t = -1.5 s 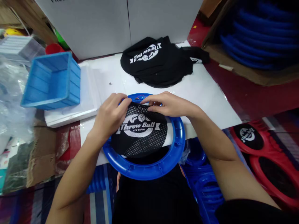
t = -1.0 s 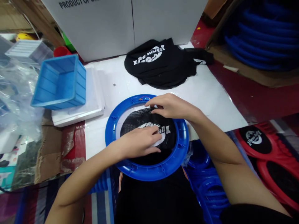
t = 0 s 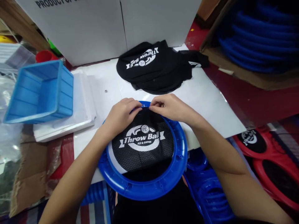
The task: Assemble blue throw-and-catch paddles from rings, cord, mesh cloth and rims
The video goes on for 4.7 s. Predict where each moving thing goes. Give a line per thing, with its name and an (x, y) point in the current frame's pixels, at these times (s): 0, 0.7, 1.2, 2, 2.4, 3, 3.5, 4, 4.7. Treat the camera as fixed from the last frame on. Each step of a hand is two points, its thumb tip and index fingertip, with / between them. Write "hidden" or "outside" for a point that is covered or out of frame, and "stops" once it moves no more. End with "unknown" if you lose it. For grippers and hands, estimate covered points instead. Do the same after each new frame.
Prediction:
left hand: (141, 108)/(142, 109) (146, 129)/(142, 125) (143, 127)/(141, 127) (147, 116)/(146, 116) (143, 108)/(143, 110) (143, 107)/(142, 109) (142, 107)/(142, 110) (141, 108)/(138, 108) (141, 108)/(143, 105)
right hand: (150, 107)/(151, 111) (149, 108)/(150, 111) (148, 109)/(149, 112) (153, 113)/(152, 117) (150, 107)/(151, 110) (152, 107)/(151, 110) (154, 109)/(152, 111) stops

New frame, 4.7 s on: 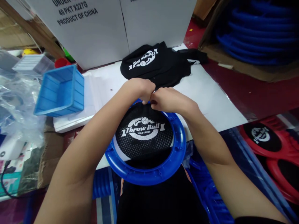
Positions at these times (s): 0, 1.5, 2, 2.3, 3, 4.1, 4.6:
blue plastic ring: (145, 141) (143, 132) (141, 120) (142, 118) (141, 122) (141, 118) (141, 118)
black mesh cloth with logo: (143, 131) (142, 127) (139, 115) (139, 114) (137, 117) (140, 118) (139, 118)
left hand: (142, 104)/(144, 101) (136, 156)/(144, 152) (142, 136)/(143, 136) (142, 135)/(142, 134) (137, 134)/(141, 131) (136, 146)/(149, 146) (137, 145)/(147, 146)
right hand: (154, 104)/(151, 105) (163, 164)/(156, 165) (153, 137)/(152, 137) (148, 131)/(147, 131) (153, 130)/(145, 131) (156, 142)/(151, 148) (157, 144)/(150, 150)

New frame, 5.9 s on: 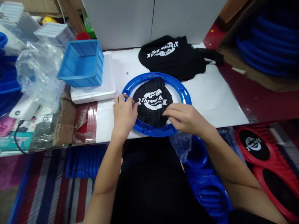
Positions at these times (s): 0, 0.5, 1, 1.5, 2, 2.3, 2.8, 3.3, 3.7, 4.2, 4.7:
blue plastic ring: (156, 105) (156, 105) (158, 105) (158, 106) (158, 106) (157, 106) (157, 105) (151, 118) (155, 132) stops
black mesh cloth with logo: (153, 101) (152, 102) (151, 102) (150, 102) (150, 102) (149, 102) (150, 101) (149, 112) (155, 128) stops
left hand: (135, 103)/(134, 106) (131, 101)/(131, 103) (129, 95)/(127, 95) (126, 96)/(127, 97) (126, 97)/(127, 98) (125, 98)/(126, 99) (131, 100)/(133, 97) (144, 127)/(149, 121) (158, 99)/(159, 99) (153, 96)/(151, 98) (153, 96)/(151, 98)
right hand: (169, 114)/(162, 119) (137, 96)/(129, 101) (128, 92)/(128, 93) (127, 92)/(129, 94) (128, 92)/(129, 93) (129, 92)/(129, 93) (152, 74)/(153, 78) (164, 105)/(162, 106) (162, 105)/(163, 102) (160, 98)/(159, 100) (158, 96)/(158, 99)

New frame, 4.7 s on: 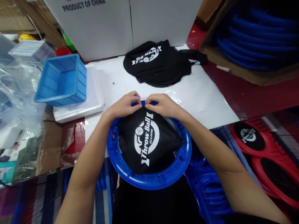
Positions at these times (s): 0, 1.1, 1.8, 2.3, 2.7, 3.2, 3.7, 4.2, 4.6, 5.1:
blue plastic ring: (149, 145) (149, 143) (149, 134) (151, 141) stops
black mesh cloth with logo: (147, 138) (147, 137) (145, 131) (149, 136) stops
left hand: (141, 106)/(140, 108) (141, 105)/(140, 106) (149, 114)/(152, 108) (144, 105)/(143, 108) (144, 105)/(144, 106) (140, 105)/(140, 104) (138, 105)/(139, 105) (138, 106)/(140, 106) (136, 105)/(137, 106) (136, 106)/(137, 106)
right hand: (146, 105)/(147, 108) (148, 103)/(148, 107) (172, 116)/(168, 118) (174, 114)/(171, 116) (175, 110)/(173, 113) (172, 108)/(172, 111) (171, 107)/(173, 112) (172, 108)/(172, 112) (172, 109)/(173, 113) (171, 108)/(171, 112)

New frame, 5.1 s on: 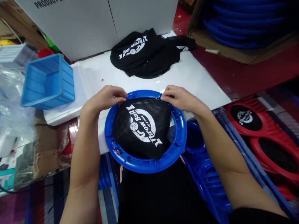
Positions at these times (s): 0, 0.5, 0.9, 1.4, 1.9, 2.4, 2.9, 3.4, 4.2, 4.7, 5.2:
left hand: (125, 100)/(127, 101) (122, 101)/(125, 103) (128, 101)/(131, 103) (136, 111)/(135, 104) (131, 99)/(131, 102) (130, 100)/(132, 100) (136, 101)/(137, 101) (139, 103)/(139, 105) (136, 98)/(137, 100) (136, 96)/(138, 95) (135, 97)/(140, 98)
right hand: (161, 98)/(162, 102) (159, 98)/(159, 102) (159, 98)/(157, 101) (151, 107)/(144, 105) (153, 98)/(155, 99) (152, 96)/(154, 99) (152, 96)/(148, 98) (149, 103)/(141, 104) (145, 96)/(145, 99) (146, 96)/(145, 98) (146, 98)/(145, 98)

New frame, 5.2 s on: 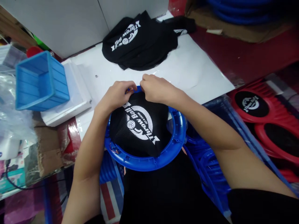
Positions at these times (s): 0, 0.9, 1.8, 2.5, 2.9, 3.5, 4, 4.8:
blue plastic ring: (145, 128) (147, 131) (145, 139) (144, 134) stops
black mesh cloth with logo: (139, 123) (144, 126) (142, 137) (141, 131) (141, 131) (142, 134) (142, 133) (142, 130)
left hand: (131, 92)/(136, 92) (124, 106)/(122, 90) (132, 117)/(125, 115) (128, 101)/(125, 102) (128, 100)/(126, 102) (136, 117)/(139, 106) (131, 103)/(129, 103) (133, 97)/(133, 97)
right hand: (143, 92)/(142, 92) (168, 113)/(166, 101) (158, 111)/(161, 111) (164, 100)/(163, 104) (162, 101)/(163, 104) (156, 110)/(149, 107) (154, 102)/(156, 103) (157, 95)/(157, 101)

